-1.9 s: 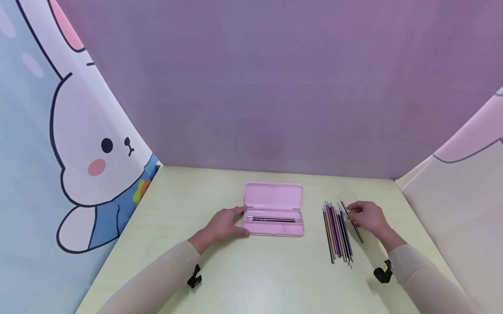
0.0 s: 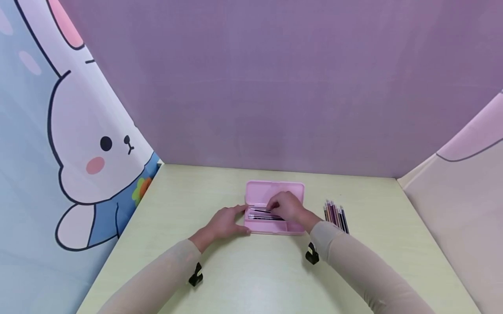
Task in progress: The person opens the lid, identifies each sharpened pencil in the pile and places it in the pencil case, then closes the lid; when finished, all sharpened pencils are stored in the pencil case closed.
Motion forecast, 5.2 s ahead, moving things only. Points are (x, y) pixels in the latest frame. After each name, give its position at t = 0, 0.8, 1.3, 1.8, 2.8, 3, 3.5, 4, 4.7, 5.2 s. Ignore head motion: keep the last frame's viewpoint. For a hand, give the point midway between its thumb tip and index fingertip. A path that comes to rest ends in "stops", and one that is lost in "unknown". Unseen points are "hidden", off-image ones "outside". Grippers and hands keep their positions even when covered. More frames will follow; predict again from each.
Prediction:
blue sharpened pencil: (348, 239) (348, 239) (348, 239) (348, 239) (348, 239) (348, 239) (348, 239) (347, 239) (354, 236) (335, 211)
right hand: (267, 212) (267, 213) (284, 205) (320, 203) (347, 225) (347, 226) (345, 226) (345, 225) (348, 223) (326, 200)

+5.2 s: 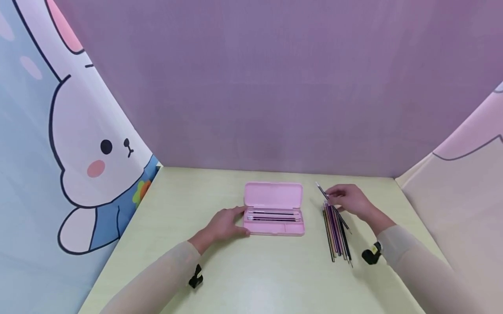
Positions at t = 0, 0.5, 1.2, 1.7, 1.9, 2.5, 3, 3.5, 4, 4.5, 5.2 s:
blue sharpened pencil: (334, 208) (291, 200) (274, 211) stops
dark sharpened pencil: (347, 241) (347, 241) (347, 241) (347, 241) (347, 241) (347, 241) (347, 241) (347, 241) (346, 242) (351, 239) (351, 230)
right hand: (325, 197) (282, 195) (263, 209) (263, 215) (263, 215) (276, 205) (323, 207) (343, 224) (343, 228) (346, 227) (342, 215)

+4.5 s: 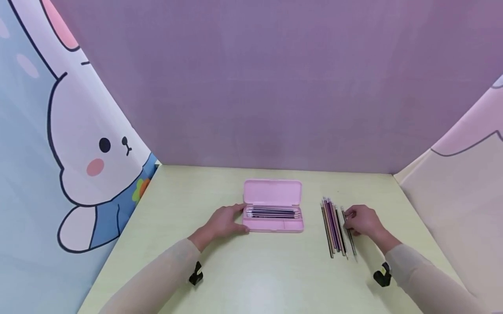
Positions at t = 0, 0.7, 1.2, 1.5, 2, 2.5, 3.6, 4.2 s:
dark sharpened pencil: (350, 233) (350, 224) (321, 202) (295, 197) (277, 206) (273, 210) stops
right hand: (345, 221) (341, 210) (311, 194) (284, 193) (264, 204) (262, 211) (319, 202) (338, 216)

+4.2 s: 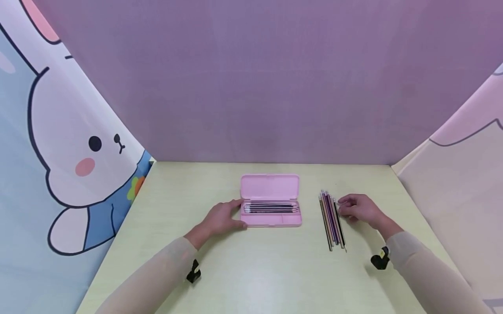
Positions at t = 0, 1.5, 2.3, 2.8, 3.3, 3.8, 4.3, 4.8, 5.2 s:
black sharpened pencil: (340, 227) (346, 224) (302, 197) (274, 204) (271, 211) stops
left hand: (244, 212) (244, 213) (243, 214) (243, 214) (243, 214) (243, 214) (237, 196) (238, 189) (238, 191)
right hand: (338, 207) (338, 209) (287, 190) (260, 200) (258, 210) (261, 207) (295, 189) (301, 190) (300, 191)

